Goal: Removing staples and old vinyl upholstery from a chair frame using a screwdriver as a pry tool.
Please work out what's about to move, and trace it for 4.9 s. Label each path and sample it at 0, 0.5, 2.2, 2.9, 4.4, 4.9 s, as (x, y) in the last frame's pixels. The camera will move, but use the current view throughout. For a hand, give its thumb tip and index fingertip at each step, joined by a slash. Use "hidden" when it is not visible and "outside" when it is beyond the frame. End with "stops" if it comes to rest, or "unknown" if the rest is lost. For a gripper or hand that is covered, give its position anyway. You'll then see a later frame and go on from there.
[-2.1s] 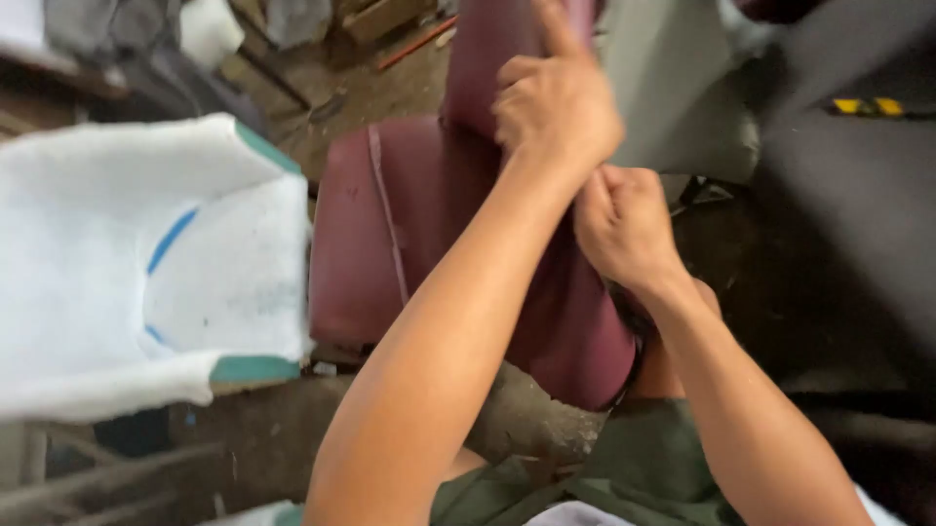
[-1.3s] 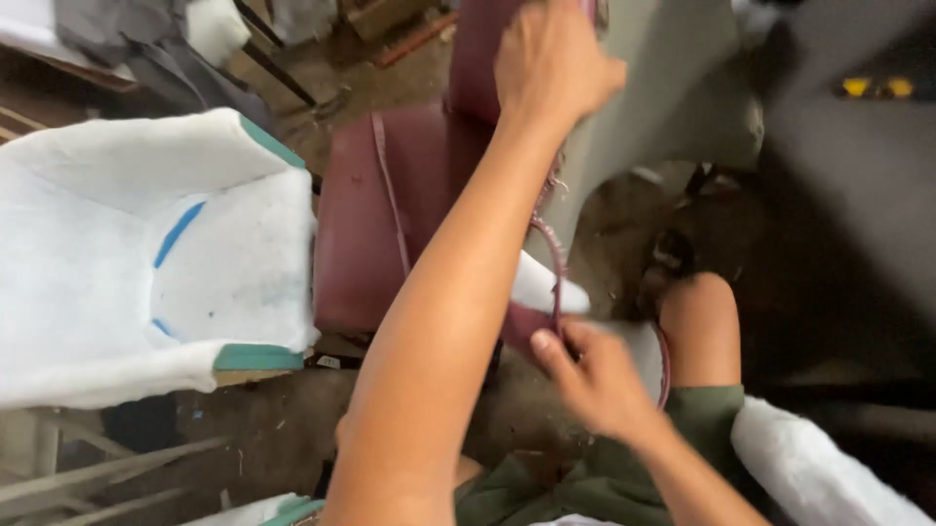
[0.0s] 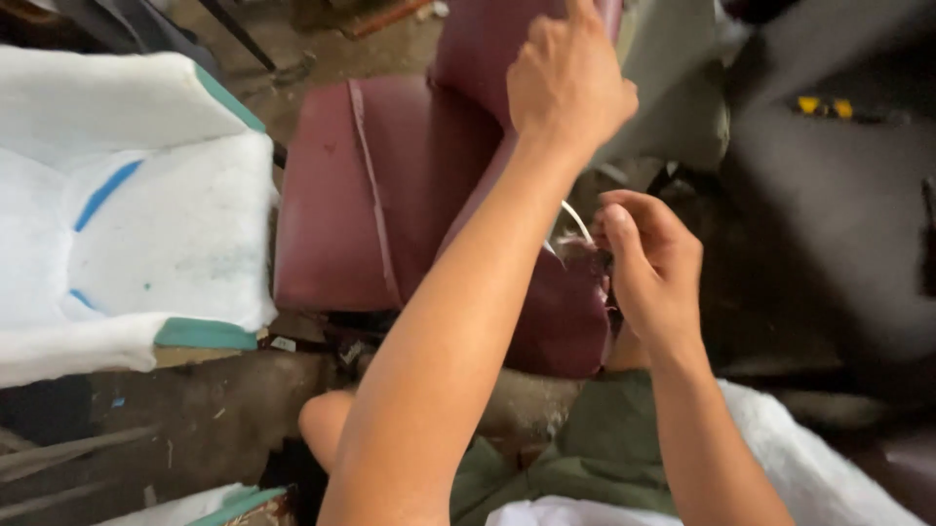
orange and grey screwdriver: (930, 241) (930, 241) hidden (631, 193) (635, 158) (651, 170)
maroon vinyl upholstery panel: (563, 321) (537, 305) (565, 291) stops
left hand: (613, 77)/(585, 19) (640, 58)/outside (621, 83)/(627, 82) (614, 182)/(512, 126) (621, 159)/(526, 142) (613, 149)/(535, 131)
right hand: (606, 213)/(586, 216) (555, 188)/(583, 227) unknown

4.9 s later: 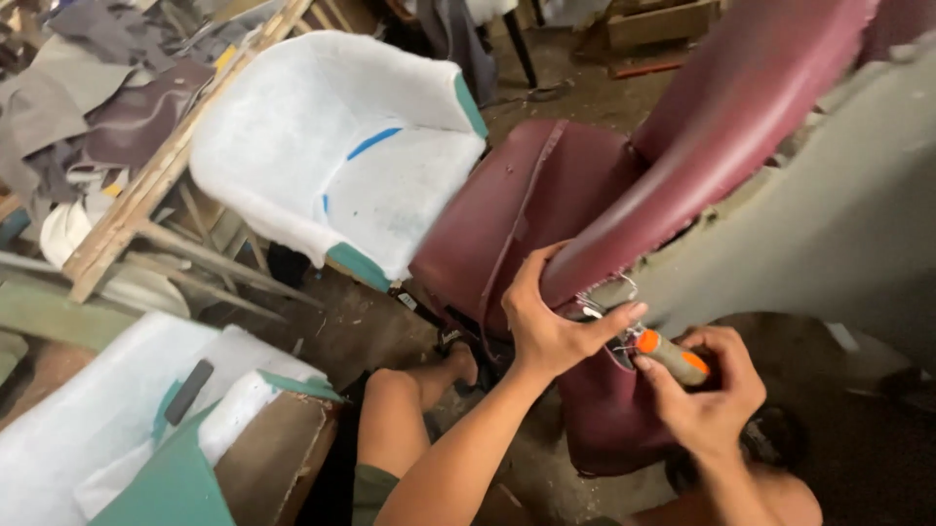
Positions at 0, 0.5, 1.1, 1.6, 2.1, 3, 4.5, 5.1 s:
orange and grey screwdriver: (649, 343) (623, 349) (737, 371) (663, 333) (649, 325) (632, 322) (674, 325) (630, 329)
left hand: (636, 301)/(577, 246) (628, 387)/(533, 271) (606, 301)/(597, 307) (619, 333)/(546, 296) (627, 297)/(573, 251) (635, 298)/(562, 248) (645, 303)/(564, 244) (643, 298)/(566, 250)
right hand: (640, 354)/(676, 348) (643, 346)/(636, 384) (762, 388)/(726, 365) (677, 350)/(697, 333) (670, 331)/(659, 336) (654, 308)/(632, 355) (683, 342)/(704, 323) (655, 318)/(641, 355)

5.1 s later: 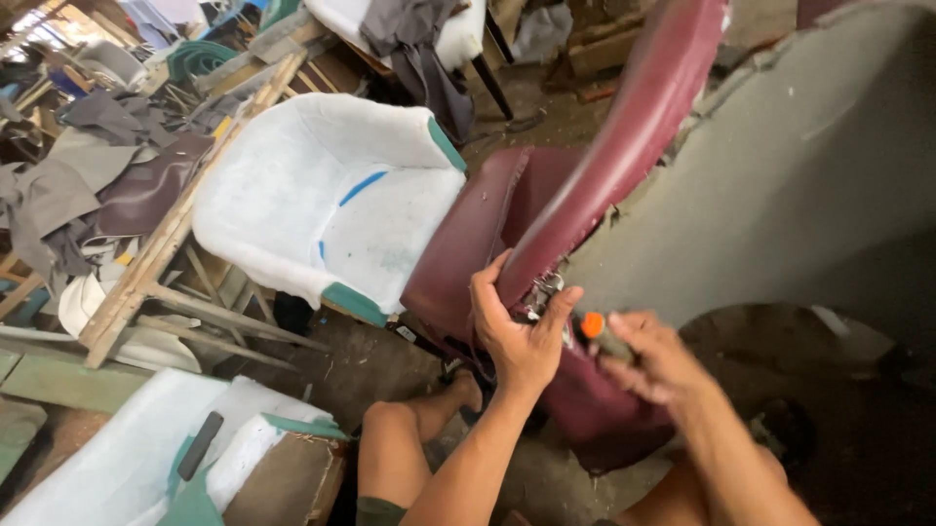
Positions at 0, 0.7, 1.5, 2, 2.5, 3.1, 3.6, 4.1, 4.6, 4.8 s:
orange and grey screwdriver: (592, 326) (595, 336) (610, 314) (611, 320) (624, 310) (634, 297) (611, 295) (629, 317) (618, 311) (619, 311)
left hand: (581, 290)/(512, 257) (577, 290)/(510, 250) (588, 273)/(518, 256) (596, 270)/(515, 251) (600, 290)/(527, 231) (609, 270)/(532, 214) (587, 262)/(536, 215) (607, 274)/(531, 217) (612, 272)/(537, 221) (609, 276)/(541, 222)
right hand: (613, 312)/(607, 349) (617, 328)/(591, 378) (629, 303)/(617, 324) (648, 310)/(620, 340) (643, 318)/(634, 315) (640, 315)/(646, 296) (629, 309)/(623, 297) (655, 328)/(645, 322) (640, 300)/(635, 342) (638, 324)/(627, 323)

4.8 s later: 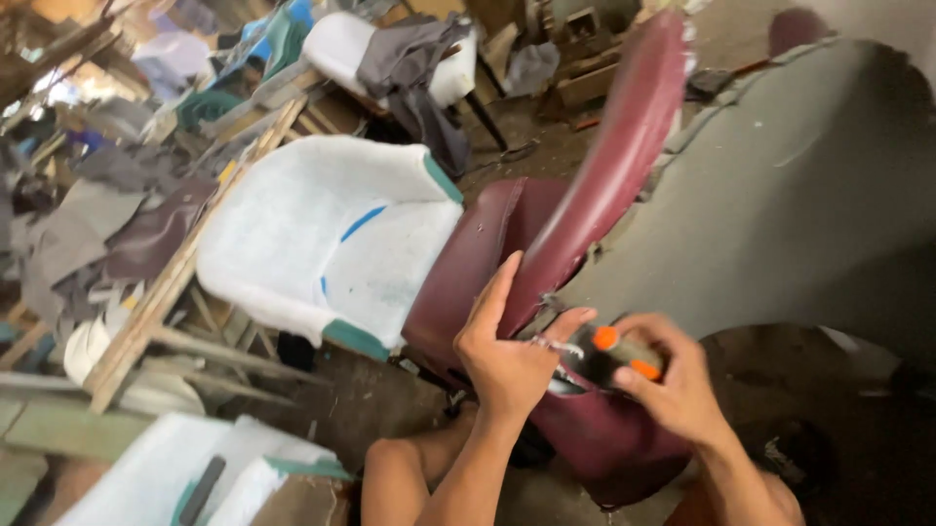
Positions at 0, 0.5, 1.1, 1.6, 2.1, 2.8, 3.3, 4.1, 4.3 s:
orange and grey screwdriver: (605, 339) (595, 348) (627, 326) (613, 315) (612, 345) (645, 313) (642, 312) (631, 316) (632, 316)
left hand: (586, 308)/(516, 258) (598, 299)/(516, 253) (604, 298)/(510, 256) (598, 290)/(511, 262) (603, 291)/(517, 261) (587, 286)/(515, 257) (576, 289)/(514, 258) stops
right hand: (624, 351)/(614, 351) (624, 337)/(608, 401) (653, 349)/(650, 330) (634, 289)/(629, 335) (630, 347)/(623, 394) (656, 331)/(668, 311) (661, 325)/(679, 311) (649, 326)/(666, 318) (649, 326)/(668, 320)

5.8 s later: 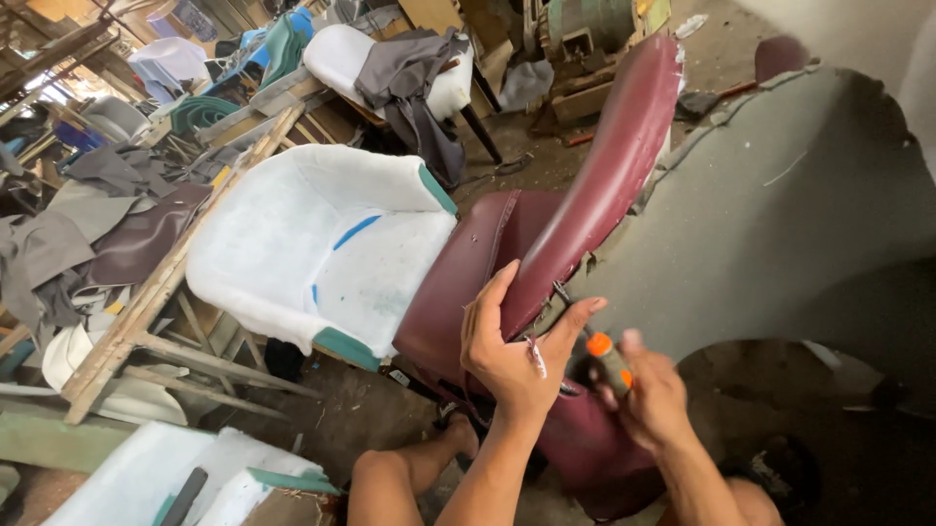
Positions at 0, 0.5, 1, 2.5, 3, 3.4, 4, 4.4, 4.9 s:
orange and grey screwdriver: (598, 345) (601, 345) (638, 340) (618, 315) (627, 301) (617, 324) (614, 310) stops
left hand: (598, 301)/(513, 265) (599, 302)/(511, 265) (607, 307)/(511, 262) (600, 282)/(514, 269) (602, 292)/(517, 266) (620, 297)/(536, 233) (614, 279)/(538, 232) (619, 282)/(539, 234) (624, 284)/(541, 235)
right hand: (632, 334)/(601, 379) (627, 360)/(596, 376) (669, 346)/(634, 342) (622, 329)/(640, 312) (655, 299)/(601, 356) (637, 345)/(620, 325) (631, 328)/(631, 311) (625, 328)/(630, 312) (612, 336)/(635, 321)

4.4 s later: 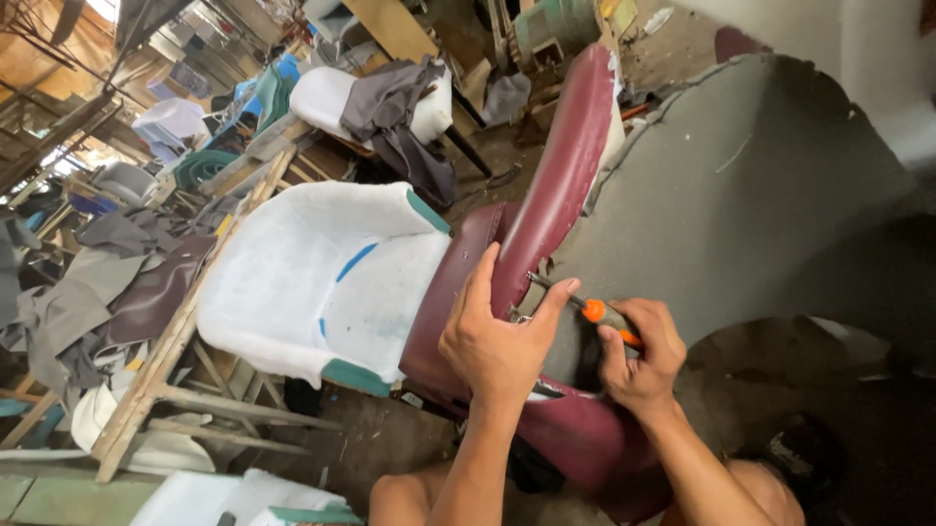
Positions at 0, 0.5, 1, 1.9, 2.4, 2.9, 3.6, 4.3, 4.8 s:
orange and grey screwdriver: (592, 310) (595, 315) (591, 330) (602, 329) (591, 332) (576, 346) (569, 360) (591, 328) (566, 361)
left hand: (578, 284)/(496, 248) (583, 285)/(499, 249) (590, 308)/(496, 247) (529, 303)/(493, 258) (538, 298)/(496, 258) (532, 298)/(495, 255) (537, 307)/(492, 260) (551, 303)/(492, 260) (535, 315)/(489, 262)
right hand: (601, 326)/(606, 310) (592, 336)/(612, 319) (629, 325)/(585, 326) (607, 344)/(617, 322) (594, 344)/(606, 324) (606, 366)/(578, 369) (593, 367)/(572, 396) (604, 339)/(609, 309) (569, 391)/(577, 373)

